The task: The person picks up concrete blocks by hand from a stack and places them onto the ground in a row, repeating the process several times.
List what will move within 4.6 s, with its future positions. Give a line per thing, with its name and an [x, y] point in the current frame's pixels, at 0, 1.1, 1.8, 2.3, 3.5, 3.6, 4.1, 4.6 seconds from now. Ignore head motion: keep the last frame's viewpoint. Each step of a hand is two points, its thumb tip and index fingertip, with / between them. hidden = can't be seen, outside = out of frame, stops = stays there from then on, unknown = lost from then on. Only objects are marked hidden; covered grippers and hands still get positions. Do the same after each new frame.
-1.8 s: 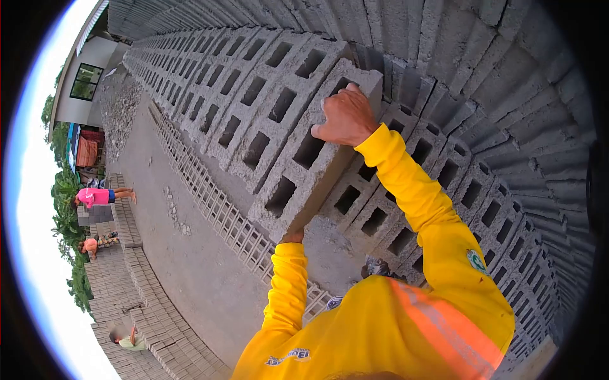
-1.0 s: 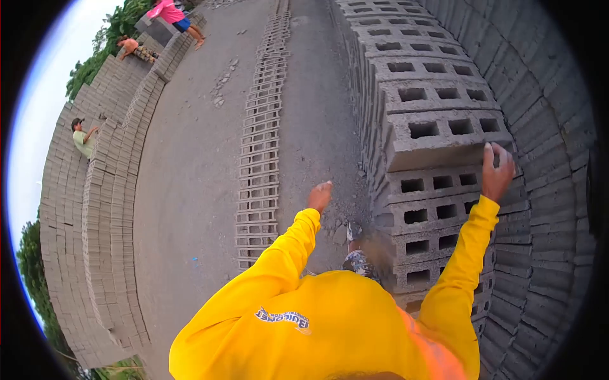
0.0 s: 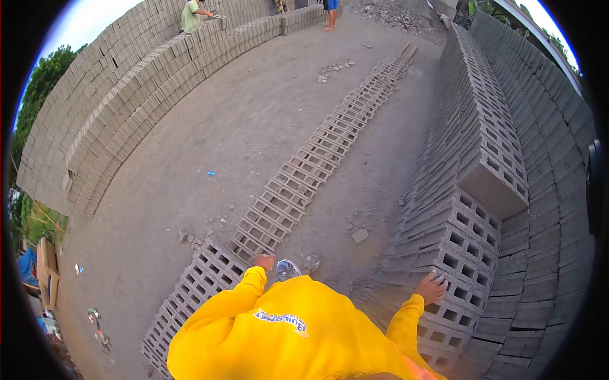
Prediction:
gray three-hole concrete block: [225, 259] [225, 259] [225, 259] [225, 259] [263, 256] [281, 251] [442, 192] [492, 184]
left hand: [273, 256]/[272, 263] [270, 277]/[271, 288] [259, 290]/[256, 292] [226, 290]/[220, 291] [256, 254]/[249, 257] [274, 248]/[265, 252] [428, 183]/[421, 185] [496, 176]/[490, 179]
right hand: [434, 273]/[446, 274] [326, 292]/[331, 287] [414, 317]/[425, 315] [410, 315]/[426, 317] [406, 315]/[426, 319] [406, 314]/[425, 318] [452, 255]/[465, 256] [470, 188]/[485, 202]

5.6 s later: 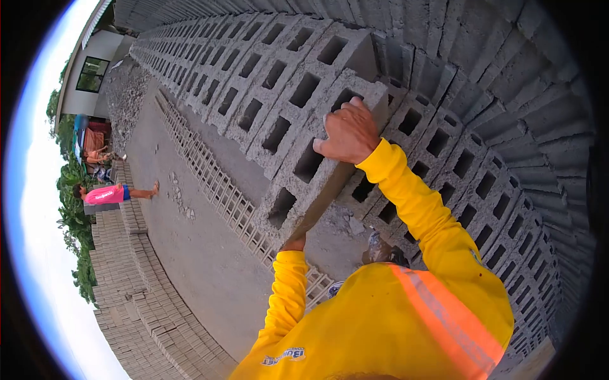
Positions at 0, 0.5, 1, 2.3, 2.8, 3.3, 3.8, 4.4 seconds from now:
gray three-hole concrete block: [319, 161] [345, 124] [352, 123] stops
left hand: [279, 209]/[287, 201] [299, 181]/[305, 175] [303, 253]/[305, 248] [369, 350]/[370, 349] [381, 368]/[385, 366] [388, 364]/[391, 363] [377, 354]/[376, 352] [383, 358]/[384, 356]
right hand: [317, 140]/[338, 133] [352, 88]/[366, 82] [393, 159]/[396, 147] [416, 276]/[429, 260] [420, 278]/[430, 261] [441, 295]/[452, 282] [438, 302]/[448, 289] [439, 298]/[447, 285]

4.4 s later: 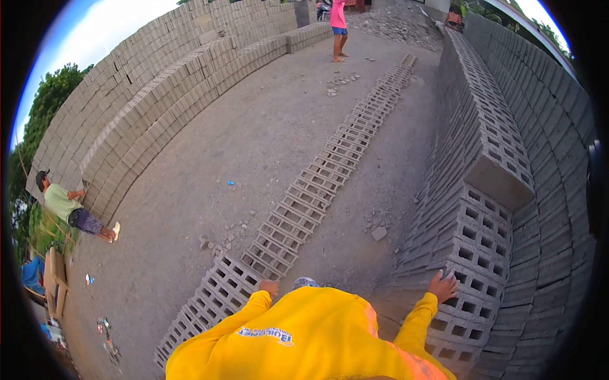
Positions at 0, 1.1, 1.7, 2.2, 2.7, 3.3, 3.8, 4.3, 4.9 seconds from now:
gray three-hole concrete block: [238, 273] [238, 273] [238, 273] [240, 267] [243, 269] [301, 251] [448, 186] [504, 174] [491, 175]
left hand: [280, 284]/[278, 285] [275, 274]/[276, 282] [246, 288]/[242, 294] [249, 278]/[241, 272] [250, 276]/[243, 275] [294, 250]/[290, 254] [431, 179]/[423, 180] [506, 171]/[495, 173] [440, 166]/[441, 164]
right hand: [442, 273]/[454, 271] [441, 272]/[455, 271] [439, 300]/[453, 302] [421, 305]/[445, 302] [416, 302]/[440, 300] [412, 303]/[433, 298] [445, 220]/[460, 217] [492, 183]/[501, 201] [503, 170]/[509, 179]

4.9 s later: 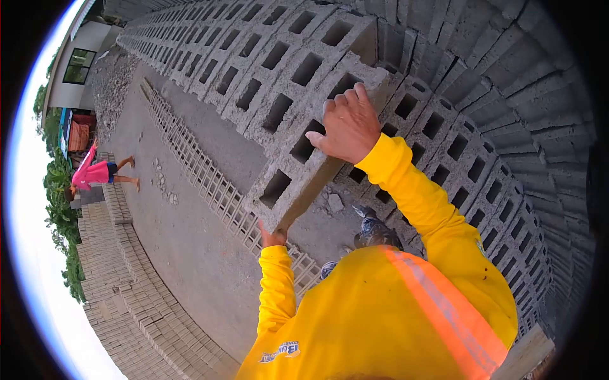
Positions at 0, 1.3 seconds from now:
gray three-hole concrete block: [314, 144] [339, 115]
left hand: [279, 214]/[274, 204] [306, 243]/[307, 242]
right hand: [314, 131]/[335, 112] [394, 115]/[399, 105]

